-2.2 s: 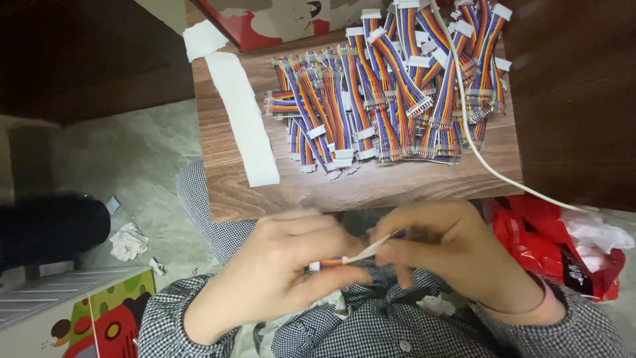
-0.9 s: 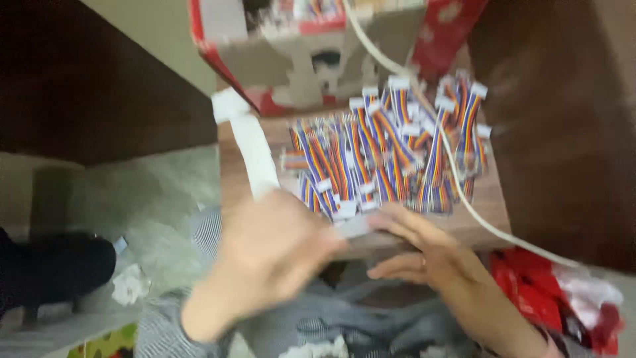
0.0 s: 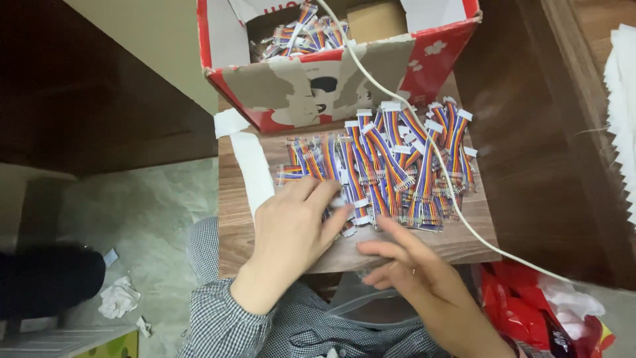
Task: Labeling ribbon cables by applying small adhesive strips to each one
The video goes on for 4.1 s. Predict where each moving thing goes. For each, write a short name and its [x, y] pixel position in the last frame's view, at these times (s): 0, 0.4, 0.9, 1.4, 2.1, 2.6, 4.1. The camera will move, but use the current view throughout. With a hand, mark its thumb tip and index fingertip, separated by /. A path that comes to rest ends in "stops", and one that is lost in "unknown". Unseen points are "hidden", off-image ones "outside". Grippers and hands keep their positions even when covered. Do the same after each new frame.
rainbow ribbon cable: hidden [346, 316] [318, 313] [371, 297] [353, 263] [360, 258] [364, 228]
rainbow ribbon cable: hidden [328, 234] [315, 235] [302, 239] [311, 182] stops
left hand: [346, 206]/[332, 186] [313, 220]/[309, 214] [291, 230]/[295, 226] [291, 208]/[298, 206] [339, 238]/[349, 224] [347, 265]/[347, 205] [254, 229]/[252, 223]
right hand: [393, 267]/[382, 224] [394, 279]/[392, 222] [335, 346]/[315, 330] [367, 313]/[360, 301] [366, 287]/[345, 283] [376, 276]/[359, 292] [375, 244]/[363, 248]

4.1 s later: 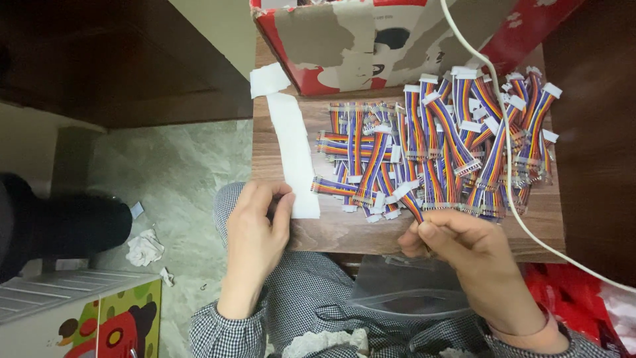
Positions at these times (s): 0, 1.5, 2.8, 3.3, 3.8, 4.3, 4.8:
rainbow ribbon cable: [416, 212] [348, 193] [381, 232] [369, 241] [382, 271] [417, 299] [416, 292]
small white adhesive strip: hidden hidden [377, 243] [374, 259] [392, 256] [418, 295] [413, 292]
left hand: [288, 199]/[287, 193] [299, 195]/[296, 197] [386, 249]/[375, 253] [378, 225]/[380, 225] [387, 284]/[396, 275] [415, 328]/[400, 307] [401, 291]/[409, 286]
right hand: [425, 231]/[409, 233] [352, 200]/[342, 202] [398, 256]/[381, 234] [390, 276]/[387, 256] [414, 290]/[407, 281] [430, 302]/[422, 294] [426, 305]/[418, 295]

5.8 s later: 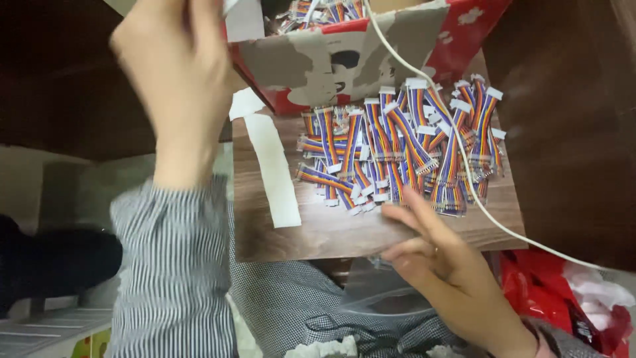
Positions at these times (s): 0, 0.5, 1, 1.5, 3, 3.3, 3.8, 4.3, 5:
rainbow ribbon cable: [351, 144] [343, 143] [350, 218] [346, 267] [357, 230] [359, 229] [359, 227] [362, 224] [355, 243]
small white adhesive strip: hidden hidden hidden hidden hidden hidden hidden [315, 283] [349, 263]
left hand: outside [335, 153]/[329, 149] [340, 231]/[314, 176] [348, 278]/[351, 274] [273, 214]/[272, 212] [267, 205]/[264, 204] [273, 209]/[271, 206] [312, 291]/[292, 284] [359, 268]/[356, 264]
right hand: [400, 266]/[404, 190] [406, 238]/[388, 202] [374, 232]/[356, 227] [357, 279]/[346, 290] [367, 243]/[359, 235] [366, 241]/[355, 236] [366, 239]/[357, 234] [368, 235]/[354, 236] [369, 269]/[364, 246]

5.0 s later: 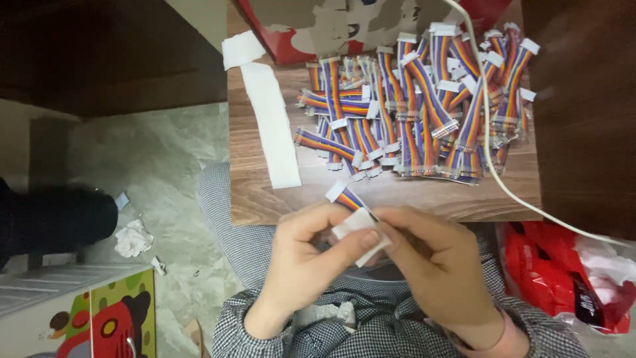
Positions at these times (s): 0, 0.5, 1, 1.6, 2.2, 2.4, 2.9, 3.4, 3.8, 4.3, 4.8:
rainbow ribbon cable: [366, 213] [357, 212] [357, 223] [388, 258] [371, 262] [363, 257] [369, 254] [381, 261] hidden hidden hidden
rainbow ribbon cable: [328, 145] [328, 145] [328, 145] [328, 145] [328, 145] [328, 145] [328, 145] [328, 145] [328, 145] [346, 183] [368, 225]
small white adhesive strip: [359, 234] [350, 223] [365, 228] [382, 260] [371, 262] [361, 257] [368, 253] hidden hidden hidden hidden
left hand: [371, 240]/[367, 235] [364, 226]/[357, 234] [320, 211]/[349, 231] [372, 274]/[375, 262] [361, 266]/[358, 259] [361, 263]/[358, 255] [367, 255]/[366, 238] [381, 267]/[383, 256] outside [355, 163]/[358, 124] [364, 191]/[369, 153]
right hand: [381, 241]/[376, 216] [373, 253]/[363, 216] [386, 246]/[389, 227] [393, 276]/[373, 238] [387, 283]/[377, 266] [393, 264]/[379, 251] [389, 258]/[381, 249] [398, 265]/[413, 291] [414, 233]/[392, 182] [417, 223]/[399, 186] [374, 245]/[353, 253]

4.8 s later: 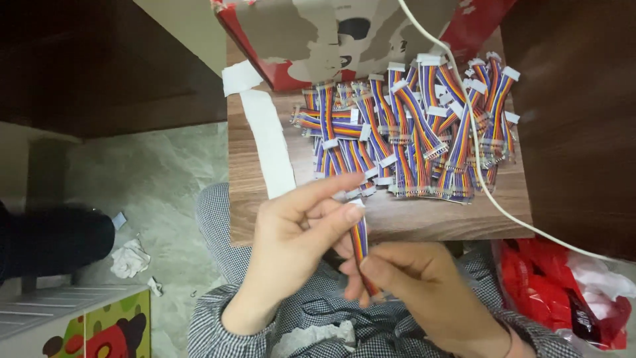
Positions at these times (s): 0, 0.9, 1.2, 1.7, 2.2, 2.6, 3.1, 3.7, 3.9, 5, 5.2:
rainbow ribbon cable: [361, 247] [365, 222] [364, 222] [365, 222] [366, 221] [370, 220] [369, 243] [365, 234] [366, 236] [384, 289] [386, 289]
small white adhesive strip: hidden hidden hidden hidden hidden [288, 209] [345, 274] [362, 249] [354, 242] [378, 291] [380, 292]
left hand: [355, 216]/[359, 179] [258, 201]/[260, 193] [261, 196]/[263, 187] [267, 201]/[269, 193] [270, 197]/[268, 195] [285, 230]/[287, 223] [351, 280]/[312, 202] [370, 251]/[359, 258] [370, 251]/[351, 258] [372, 311]/[360, 307] [374, 308]/[363, 303]
right hand: [367, 267]/[346, 276] [376, 235]/[363, 234] [374, 235]/[361, 234] [376, 235]/[363, 234] [377, 234]/[363, 230] [380, 232]/[368, 228] [380, 251]/[359, 259] [384, 260]/[369, 242] [378, 267]/[367, 243] [391, 304]/[383, 296] [394, 294]/[385, 288]

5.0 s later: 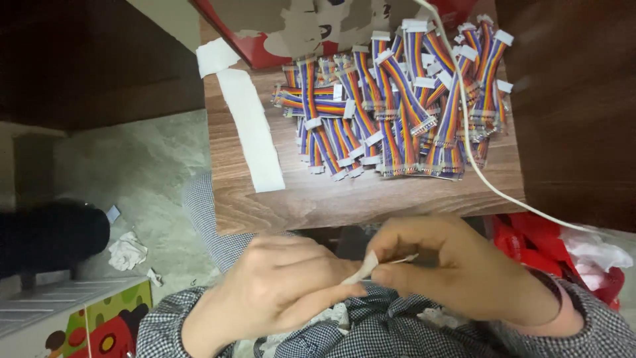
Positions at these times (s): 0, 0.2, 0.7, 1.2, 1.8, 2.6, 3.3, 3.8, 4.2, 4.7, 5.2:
rainbow ribbon cable: [370, 266] [372, 266] [360, 260] [364, 269] [356, 236] hidden hidden hidden hidden hidden hidden
rainbow ribbon cable: [308, 92] [308, 92] [308, 92] [308, 92] [308, 92] [308, 92] [315, 89] [347, 214] [344, 251] [359, 191] [355, 192]
small white adhesive strip: [364, 268] [366, 269] [360, 260] [364, 269] [359, 242] hidden hidden hidden hidden hidden hidden
left hand: [356, 289]/[345, 285] [359, 286]/[348, 282] [355, 263]/[351, 256] [352, 269]/[354, 258] [357, 229]/[364, 231] outside [287, 108]/[292, 74] [324, 205]/[321, 157] [339, 257]/[343, 246] [240, 174]/[243, 167] [251, 173]/[249, 169]
right hand: [380, 281]/[371, 273] [382, 270]/[373, 265] [371, 279]/[362, 257] [377, 277]/[364, 269] [368, 264]/[356, 259] [369, 260]/[337, 243] [400, 229]/[383, 204] [357, 241]/[339, 248] [360, 266]/[353, 280] [365, 208]/[353, 211] [361, 209]/[348, 215]

